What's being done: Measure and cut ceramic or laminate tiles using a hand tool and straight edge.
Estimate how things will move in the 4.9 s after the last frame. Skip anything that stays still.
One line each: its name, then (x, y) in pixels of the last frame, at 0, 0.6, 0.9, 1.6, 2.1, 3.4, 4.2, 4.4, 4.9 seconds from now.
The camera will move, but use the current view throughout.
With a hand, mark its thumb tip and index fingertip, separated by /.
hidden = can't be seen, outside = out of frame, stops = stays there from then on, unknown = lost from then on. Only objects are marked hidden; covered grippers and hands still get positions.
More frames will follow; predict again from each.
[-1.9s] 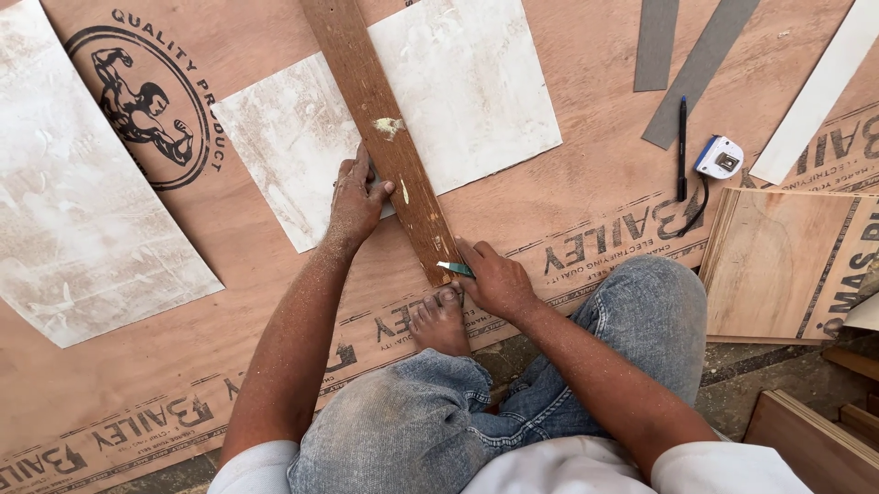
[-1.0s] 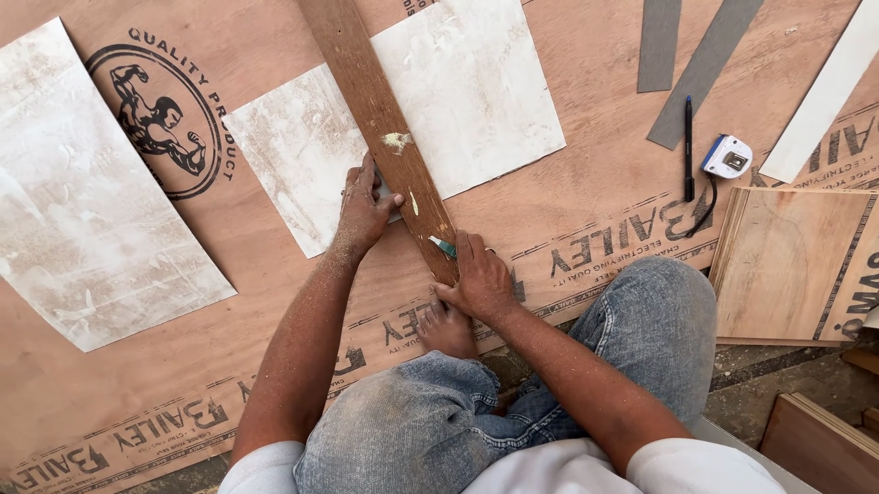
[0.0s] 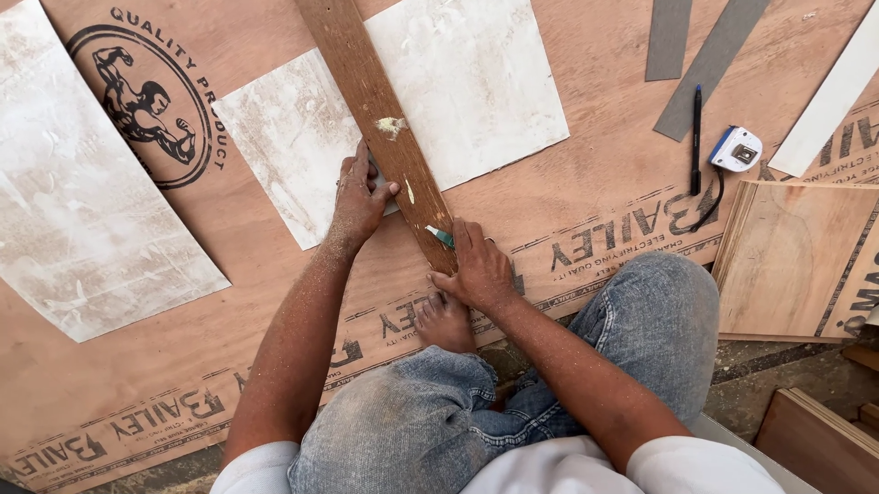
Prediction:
long wooden straightedge: (369, 89) (371, 93) (371, 92) (372, 91) (375, 93) (377, 95) (371, 107) (366, 104) (370, 88)
green hand cutter: (445, 239) (447, 242) (448, 241) (447, 242) (448, 241) (449, 240) (436, 117) (386, 62) (399, 90)
left hand: (396, 187)/(363, 135) (397, 187)/(365, 137) (397, 188)/(364, 139) (398, 188)/(364, 140) (399, 186)/(366, 140) (402, 188)/(369, 139) (405, 202)/(376, 116) (427, 217)/(376, 120) (430, 202)/(383, 109)
right hand: (433, 281)/(459, 219) (434, 280)/(458, 218) (435, 281)/(459, 219) (435, 280)/(460, 221) (433, 278)/(460, 221) (436, 281)/(463, 222) (437, 134)/(443, 112) (402, 95)/(401, 51) (398, 78)/(379, 24)

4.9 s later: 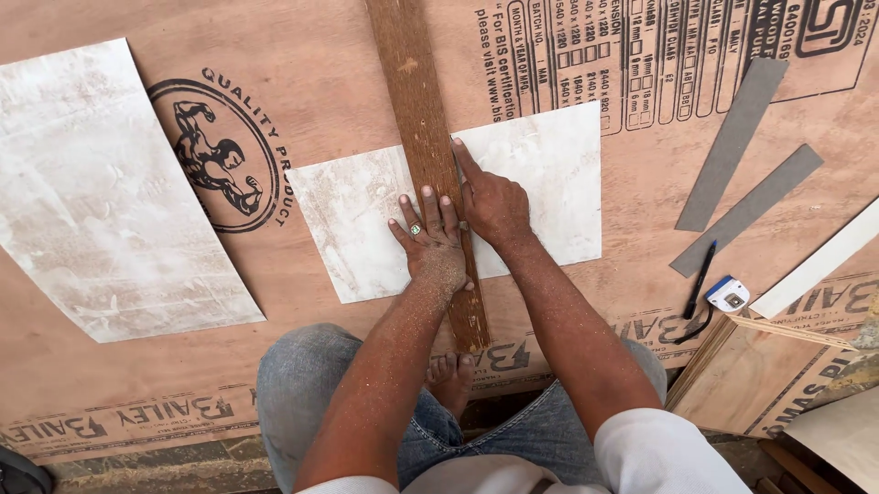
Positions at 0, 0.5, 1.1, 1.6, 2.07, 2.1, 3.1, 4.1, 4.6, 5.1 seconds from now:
long wooden straightedge: (435, 176) (445, 187) (441, 184) (442, 168) (441, 177) (443, 178) (534, 114) (559, 8) stops
green hand cutter: (472, 208) (477, 234) (563, 295) (624, 256) (741, 256) (737, 253) (836, 182) stops
smudged white laminate piece: (365, 222) (365, 222) (365, 222) (365, 222) (365, 222) (365, 222) (402, 196) (748, 308) outside (847, 332)
white laminate rectangle: (544, 178) (544, 178) (544, 178) (542, 192) (655, 166) (743, 51) stops
left hand: (469, 291)/(443, 197) (472, 290)/(448, 198) (479, 294)/(446, 199) (478, 283)/(447, 184) (468, 296)/(450, 195) (465, 299)/(450, 198) (399, 278)/(329, 260) (479, 328)/(488, 284) (502, 300)/(494, 265) (494, 291)/(483, 261)
right hand: (466, 182)/(462, 134) (483, 247)/(481, 207) (560, 300)/(564, 285) (599, 266)/(606, 256) (699, 259)/(742, 258) (697, 258)/(745, 256) (530, 295)/(576, 270) (772, 439)/(770, 415) outside (849, 412)/outside

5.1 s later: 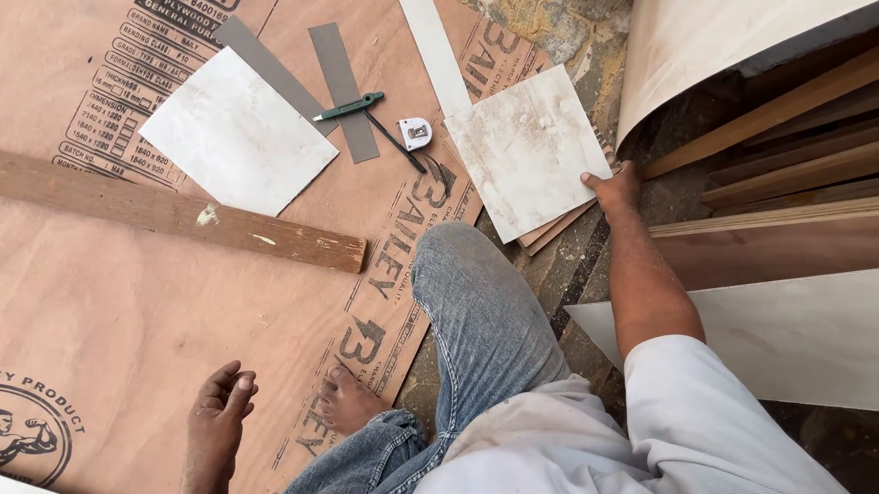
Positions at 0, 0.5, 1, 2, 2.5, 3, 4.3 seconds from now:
smudged white laminate piece: (529, 151) (520, 156) (526, 152) (253, 275) (227, 296) (226, 304) (210, 303)
small plywood square: (543, 231) (509, 230) (509, 233) (308, 336) (308, 348) (328, 326) hidden
left hand: (245, 376)/(237, 368) (250, 371)/(241, 361) (245, 370)/(236, 358) (272, 366)/(249, 357) (281, 382)/(250, 368) (276, 383)/(265, 372) (256, 351)/(249, 362)
right hand: (583, 177)/(619, 164) (554, 203)/(605, 194) (588, 192)/(602, 182) (350, 261)/(358, 245) (347, 298)/(330, 260) (352, 293)/(327, 264) (318, 276)/(330, 261)

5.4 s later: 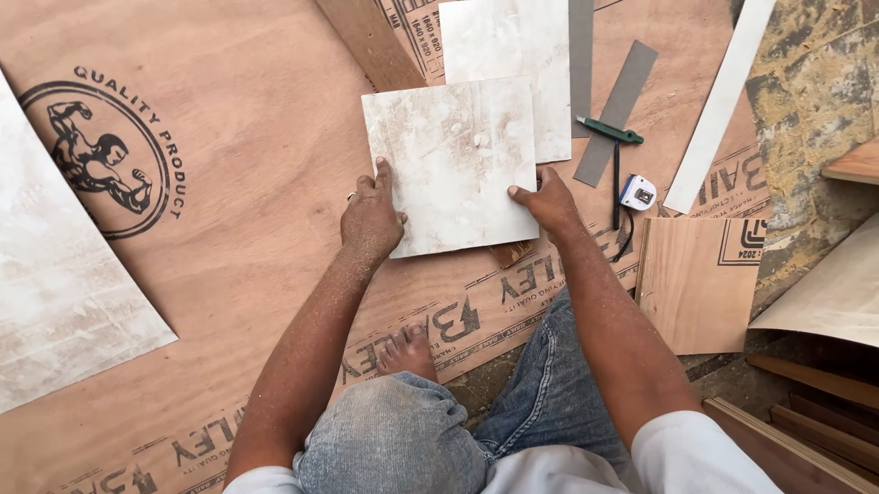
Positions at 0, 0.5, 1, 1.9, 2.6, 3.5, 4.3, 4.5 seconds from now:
smudged white laminate piece: (453, 166) (556, 23) outside outside stops
small plywood square: hidden hidden (535, 24) (630, 1) stops
large white laminate sheet: (48, 274) (48, 274) (48, 274) (20, 212) (204, 230) (227, 226) stops
white and blue tape measure: (637, 193) (637, 193) (637, 193) (637, 193) (624, 177) (586, 266) (626, 324) (628, 327)
left hand: (404, 219)/(378, 159) (378, 215)/(338, 171) (389, 271)/(369, 215) (164, 256)/(92, 253) (337, 249)/(308, 214) (352, 131)/(347, 142) (401, 208)/(400, 186) (400, 207)/(400, 186)
right hand: (515, 187)/(535, 174) (588, 105)/(583, 98) (606, 31)/(616, 43) (557, 277)/(571, 249) (614, 189)/(648, 161) (578, 270)/(584, 254) (622, 321)/(626, 319) (626, 322)/(630, 319)

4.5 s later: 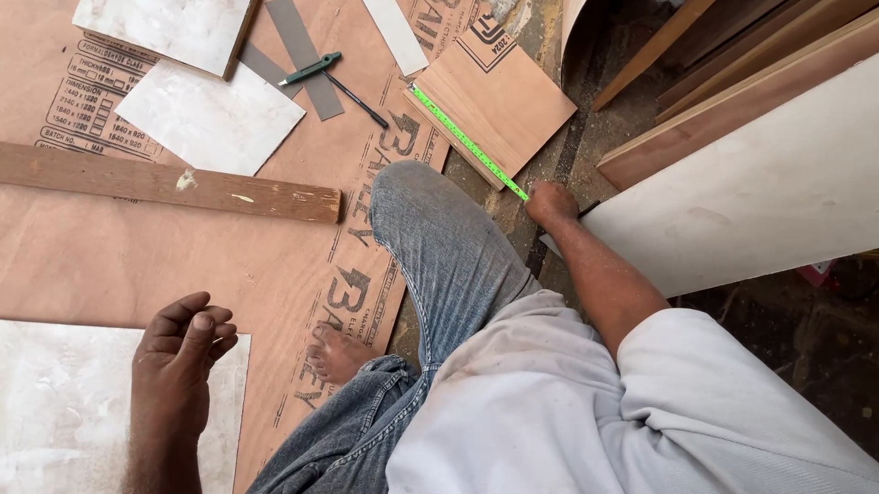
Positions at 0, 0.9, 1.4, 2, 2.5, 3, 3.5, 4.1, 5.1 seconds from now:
white and blue tape measure: (540, 204) (472, 185) (408, 168) (407, 185) (410, 179) (431, 171) (544, 206) (533, 210) (414, 168)
left hand: (202, 314)/(203, 300) (196, 323)/(192, 311) (220, 349)/(214, 339) (252, 355)/(248, 346) (247, 362)/(242, 354) (259, 434)/(250, 440) (270, 394)/(258, 396) (274, 402)/(266, 399) (274, 408)/(268, 405)
right hand: (529, 204)/(532, 198) (465, 166)/(467, 164) (408, 146)/(408, 149) (410, 162)/(409, 169) (410, 159)/(403, 158) (425, 150)/(424, 149) (530, 207)/(534, 196) (519, 207)/(527, 201) (416, 147)/(413, 151)

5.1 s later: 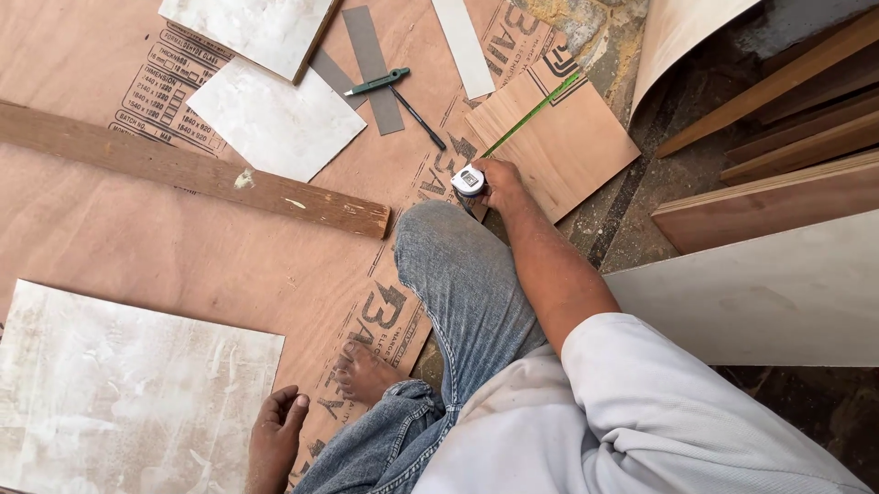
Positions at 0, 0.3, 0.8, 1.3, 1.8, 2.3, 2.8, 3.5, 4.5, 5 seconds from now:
large white laminate sheet: (124, 398) (124, 398) (124, 398) (124, 398) (124, 398) (124, 398) (124, 398) (144, 445) (172, 399) (200, 408)
white and blue tape measure: (468, 181) (474, 185) (473, 187) (473, 185) (473, 184) (469, 188) (491, 199) hidden (482, 228) (487, 194)
black pen: (419, 119) (419, 119) (419, 119) (419, 119) (419, 119) (419, 119) (419, 119) (419, 119) (457, 182) (489, 227)
left hand: (303, 397)/(297, 392) (314, 398)/(308, 394) (317, 400)/(311, 398) (318, 403)/(311, 401) (318, 404)/(312, 405) (321, 411)/(314, 409) (323, 436)/(315, 443) outside outside (299, 427)/(287, 426)
right hand: (474, 162)/(470, 165) (479, 167)/(480, 170) (480, 168)/(482, 174) (479, 164)/(480, 171) (479, 165)/(481, 171) (473, 169)/(476, 172) (484, 203)/(492, 199) (408, 228)/(406, 211) (461, 193)/(463, 169) (488, 214)/(493, 187)

